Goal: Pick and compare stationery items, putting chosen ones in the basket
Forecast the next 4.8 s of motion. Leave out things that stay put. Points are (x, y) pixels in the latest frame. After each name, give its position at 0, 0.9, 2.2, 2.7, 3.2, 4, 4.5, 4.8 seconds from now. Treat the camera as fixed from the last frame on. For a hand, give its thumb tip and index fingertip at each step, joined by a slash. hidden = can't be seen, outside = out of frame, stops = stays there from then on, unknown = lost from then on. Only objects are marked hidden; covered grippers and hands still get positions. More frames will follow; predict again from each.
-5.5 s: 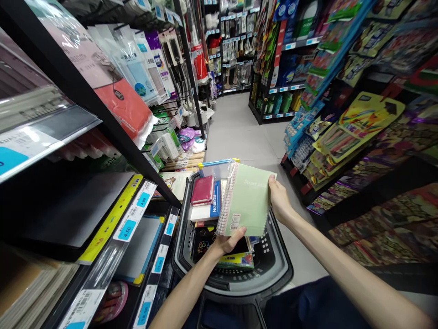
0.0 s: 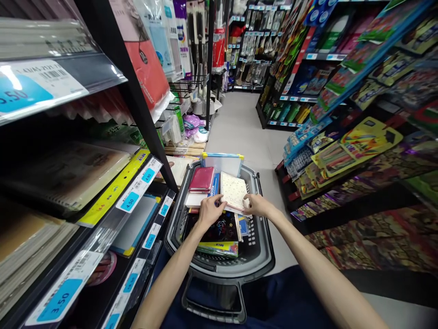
cream floral spiral notebook: (233, 191) (234, 190) (236, 193) (234, 195) (238, 183) (231, 187) stops
pink Sweet Date spiral notebook: hidden (232, 209) (230, 211) (229, 213) (218, 176) (216, 164) (208, 175) (210, 176)
left hand: (225, 202)/(224, 195) (229, 202)/(223, 196) (225, 197)/(222, 197) (222, 202)/(218, 196) (222, 196)/(215, 188) (211, 189)/(211, 189) (207, 188)/(208, 187) (210, 189)/(211, 190)
right hand: (245, 213)/(244, 199) (244, 208)/(242, 201) (243, 213)/(239, 208) (246, 209)/(248, 203) (246, 187)/(249, 181) (242, 189)/(247, 184) (242, 188)/(249, 185) (243, 189)/(250, 187)

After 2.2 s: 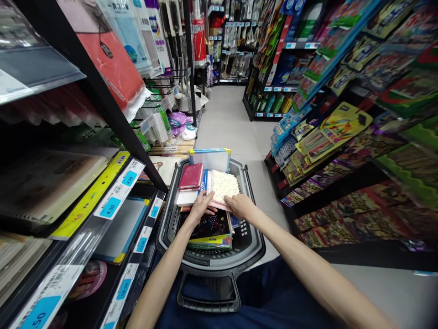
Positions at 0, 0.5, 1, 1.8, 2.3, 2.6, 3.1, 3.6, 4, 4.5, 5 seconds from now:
cream floral spiral notebook: (225, 187) (224, 190) (226, 177) (218, 182) (219, 182) (219, 181) (218, 182) (217, 182) (217, 182) (240, 163) (263, 155)
pink Sweet Date spiral notebook: (220, 206) (219, 208) (205, 173) (202, 161) (195, 173) (197, 173) hidden hidden hidden (209, 189) (213, 188)
left hand: (214, 193)/(211, 193) (211, 198)/(208, 193) (209, 193)/(203, 185) (198, 187)/(199, 187) (195, 186)/(197, 185) (197, 187)/(199, 187) (204, 189)/(202, 188) (203, 188)/(202, 187) (202, 187)/(200, 187) (195, 188)/(196, 190) (200, 191)/(199, 190)
right hand: (233, 207)/(229, 202) (235, 202)/(237, 196) (232, 181)/(236, 175) (229, 183)/(234, 178) (230, 182)/(236, 179) (230, 183)/(236, 180) (227, 183)/(236, 183) (227, 184)/(235, 183) (227, 184)/(236, 183) (252, 166)/(256, 166) (277, 162)/(281, 165)

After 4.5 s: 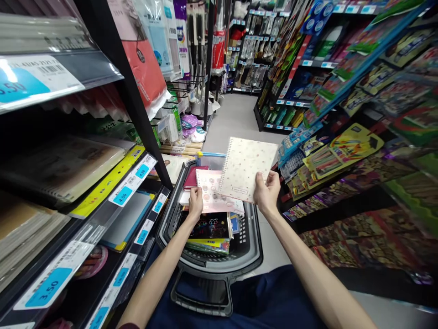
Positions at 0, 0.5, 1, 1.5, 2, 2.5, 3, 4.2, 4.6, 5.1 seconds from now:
cream floral spiral notebook: (247, 170) (271, 164) (264, 164) (261, 164) (260, 165) (259, 165) (259, 165) (260, 170) (256, 173) (257, 173)
pink Sweet Date spiral notebook: (214, 191) (217, 191) (217, 191) (217, 191) (217, 191) (216, 191) (217, 191) (202, 177) (175, 192) (182, 193)
left hand: (200, 188)/(200, 191) (204, 192)/(203, 191) (204, 192)/(202, 191) (204, 192)/(203, 191) (204, 192)/(202, 191) (204, 191)/(203, 190) (204, 191)/(203, 191) (186, 182)/(187, 182) (191, 189)/(197, 194) (199, 193)/(202, 198)
right hand: (260, 174)/(263, 174) (285, 173)/(288, 176) (277, 172)/(281, 174) (274, 171)/(278, 173) (272, 171)/(276, 173) (272, 172)/(275, 173) (272, 172)/(276, 173) (271, 173)/(277, 175) (266, 175)/(272, 176) (261, 178)/(271, 176)

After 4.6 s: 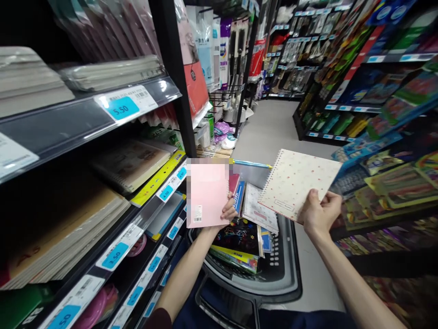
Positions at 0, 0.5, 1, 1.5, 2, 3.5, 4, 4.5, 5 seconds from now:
cream floral spiral notebook: (299, 186) (299, 187) (296, 187) (352, 212) (354, 211) (351, 212) (354, 216) (362, 220) (279, 195)
pink Sweet Date spiral notebook: (208, 195) (215, 196) (214, 196) (214, 194) (213, 193) (216, 193) (220, 195) (257, 199) (251, 199)
left hand: (223, 193)/(230, 199) (231, 199)/(235, 205) (230, 198)/(233, 204) (232, 197)/(234, 203) (233, 196)/(234, 201) (235, 198)/(237, 204) (238, 200)/(240, 206) (241, 196)/(239, 197) (247, 202)/(242, 194)
right hand: (313, 190)/(321, 193) (305, 194)/(319, 193) (311, 190)/(315, 193) (309, 192)/(305, 197) (314, 191)/(306, 200) (311, 195)/(305, 204) (305, 195)/(302, 205) (305, 197)/(305, 202) (298, 192)/(291, 200)

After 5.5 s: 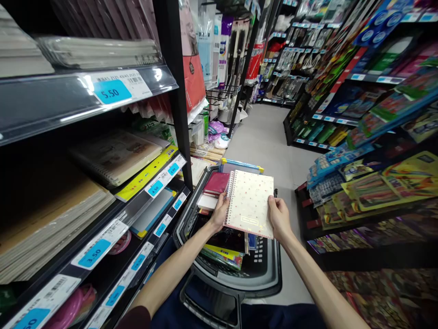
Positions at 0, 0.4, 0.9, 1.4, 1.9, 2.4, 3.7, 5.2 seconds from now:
cream floral spiral notebook: (250, 204) (248, 204) (246, 203) (231, 188) (221, 183) (220, 184) (226, 185) (245, 169)
pink Sweet Date spiral notebook: (245, 231) (242, 226) (239, 220) (235, 215) (227, 203) (225, 201) hidden hidden
white patterned spiral notebook: (255, 205) (255, 205) (255, 205) (255, 205) (254, 204) (253, 204) (228, 207) (241, 203)
left hand: (230, 197)/(230, 195) (235, 203)/(230, 195) (234, 202)/(230, 193) (221, 191)/(216, 189) (213, 186)/(215, 182) (212, 188)/(219, 186) (223, 196)/(224, 196) (230, 201)/(232, 192)
right hand: (271, 196)/(269, 203) (266, 196)/(268, 201) (265, 196)/(269, 199) (257, 217)/(258, 209) (246, 218)/(246, 209) (252, 214)/(247, 204) (238, 219)/(228, 209) (261, 200)/(265, 212)

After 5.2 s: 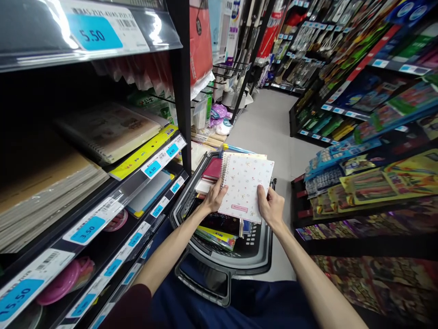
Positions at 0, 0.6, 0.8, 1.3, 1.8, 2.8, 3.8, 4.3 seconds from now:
cream floral spiral notebook: (248, 155) (249, 157) (249, 157) (249, 156) (246, 156) (241, 180) (245, 181) (245, 182)
white patterned spiral notebook: (246, 187) (249, 187) (248, 187) (247, 187) (249, 185) (315, 205) (298, 195) (301, 196)
right hand: (260, 187)/(263, 199) (260, 188)/(263, 199) (260, 187)/(263, 199) (260, 187)/(262, 198) (263, 187)/(261, 191) (281, 186)/(284, 193) (274, 182)/(271, 190) (278, 182)/(272, 191)

